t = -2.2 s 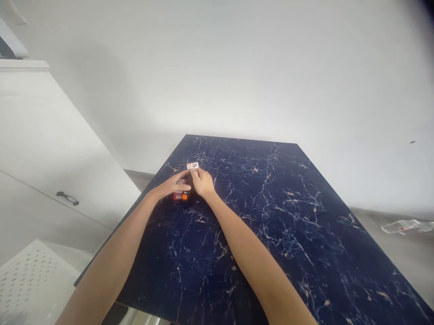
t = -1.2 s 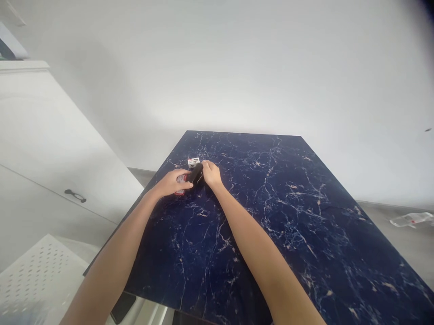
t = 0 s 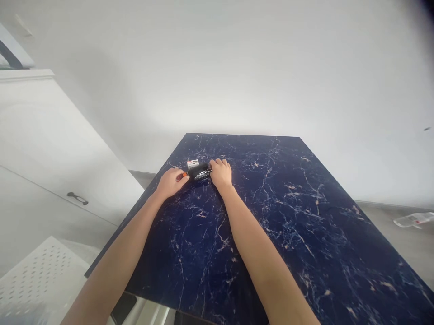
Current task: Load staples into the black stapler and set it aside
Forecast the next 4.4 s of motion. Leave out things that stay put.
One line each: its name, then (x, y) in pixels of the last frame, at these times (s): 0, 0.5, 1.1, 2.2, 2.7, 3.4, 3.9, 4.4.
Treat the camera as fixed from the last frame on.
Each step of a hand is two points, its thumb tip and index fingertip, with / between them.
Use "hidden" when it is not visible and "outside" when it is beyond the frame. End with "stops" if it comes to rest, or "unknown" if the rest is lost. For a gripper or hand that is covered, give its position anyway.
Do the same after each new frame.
small white box: (193, 163) (193, 163) (193, 163) (195, 161) (167, 163) hidden hidden hidden
left hand: (188, 176)/(184, 180) (188, 176)/(184, 179) (188, 176)/(184, 179) (188, 162)/(194, 161) (170, 173)/(173, 174) (176, 170)/(178, 167) (175, 174)/(178, 170) (163, 181)/(166, 175)
right hand: (216, 169)/(211, 167) (223, 165)/(219, 163) (229, 161)/(226, 159) (200, 171)/(204, 163) (206, 171)/(205, 169) (203, 172)/(203, 173) (203, 173)/(202, 172) (205, 174)/(203, 167)

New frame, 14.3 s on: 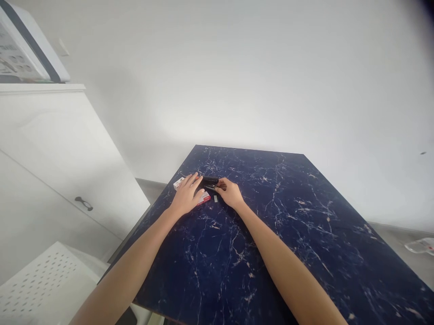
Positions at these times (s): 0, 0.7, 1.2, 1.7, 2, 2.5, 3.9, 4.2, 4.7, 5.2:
black stapler with orange button: (210, 183) (209, 183) (208, 182) (207, 182) (205, 184) (208, 183) (242, 216) (242, 215) (243, 215) (247, 215)
small white box: (178, 184) (178, 184) (185, 180) (186, 185) (185, 178) hidden (234, 204) stops
red and white staple box: (205, 197) (205, 196) (201, 199) (201, 199) (201, 199) (202, 196) (250, 235) stops
red and white staple box: hidden hidden hidden (190, 194) (188, 201) hidden (224, 237) (227, 232) stops
silver strip of staples: (216, 199) (216, 199) (216, 199) (216, 199) (216, 199) (216, 199) (216, 199) (216, 199) (261, 236) (251, 229)
left hand: (203, 190)/(203, 178) (203, 188)/(200, 176) (189, 182)/(187, 172) (188, 187)/(189, 179) (188, 181)/(187, 173) (205, 198)/(200, 178) (227, 217)/(232, 208) (228, 218)/(228, 211) (228, 218)/(229, 211) (243, 239)/(255, 232)
right hand: (217, 188)/(216, 185) (217, 188)/(215, 184) (231, 184)/(225, 181) (214, 189)/(217, 171) (214, 186)/(217, 172) (214, 189)/(215, 174) (265, 224)/(266, 221) (258, 225)/(255, 217) (265, 236)/(275, 242) (261, 233)/(261, 243)

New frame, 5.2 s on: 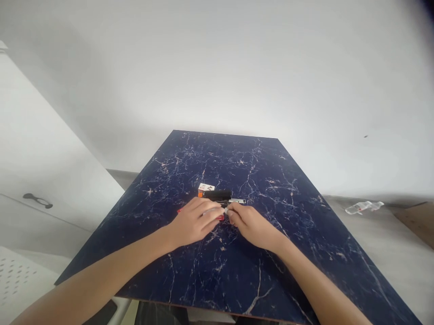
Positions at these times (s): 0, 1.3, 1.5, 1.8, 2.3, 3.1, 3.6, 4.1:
silver strip of staples: (226, 209) (239, 193) (235, 198) (235, 199) (234, 200) (236, 196) (236, 191) (243, 190)
left hand: (215, 219)/(225, 211) (210, 208)/(213, 205) (207, 205)/(210, 204) (201, 199)/(205, 197) (200, 196)/(202, 190) (205, 205)/(212, 203) (208, 207)/(214, 205) (197, 194)/(202, 193)
right hand: (231, 212)/(232, 221) (242, 199)/(238, 195) (242, 200)/(238, 197) (240, 202)/(236, 199) (239, 201)/(235, 198) (245, 193)/(242, 192) (242, 193)/(234, 189) (246, 193)/(246, 189)

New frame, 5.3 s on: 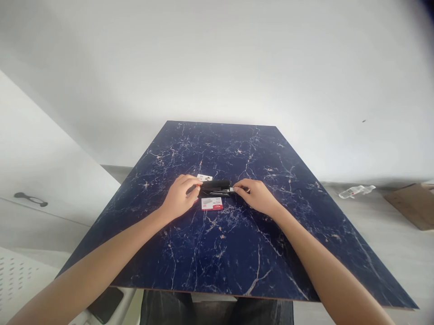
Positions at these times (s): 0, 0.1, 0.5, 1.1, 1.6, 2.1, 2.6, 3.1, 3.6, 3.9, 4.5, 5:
black stapler with orange button: (216, 187) (216, 187) (216, 187) (216, 187) (216, 187) (216, 187) (215, 187) (214, 183) (227, 192) stops
red and white staple box: (212, 204) (212, 204) (212, 204) (212, 204) (212, 204) (212, 204) (212, 204) (212, 204) (231, 224) (221, 229) (218, 242) (214, 246)
red and white staple box: (188, 199) (188, 199) (188, 199) (188, 199) (188, 199) (188, 199) (188, 199) (183, 204) (178, 209) (200, 208) (199, 229) (201, 225)
silver strip of staples: (232, 189) (232, 186) (221, 198) (218, 205) (236, 182) (234, 189) (233, 189) hidden hidden hidden hidden hidden
left hand: (198, 187)/(203, 185) (198, 186)/(203, 185) (211, 207)/(218, 201) (211, 209)/(217, 205) (200, 195)/(205, 194) (199, 193)/(203, 193) (200, 192)/(203, 183) (206, 190)/(206, 182) (180, 223)/(197, 198) (199, 223)/(211, 193) (197, 221)/(213, 200) (196, 237)/(217, 212)
right hand: (237, 187)/(234, 189) (238, 185)/(234, 186) (227, 197)/(221, 198) (220, 208)/(215, 205) (241, 187)/(237, 185) (241, 191)/(235, 191) (230, 203)/(235, 202) (228, 200)/(228, 197) (229, 202)/(239, 199) (215, 240)/(227, 224) (223, 253)/(218, 247) (222, 262)/(215, 250)

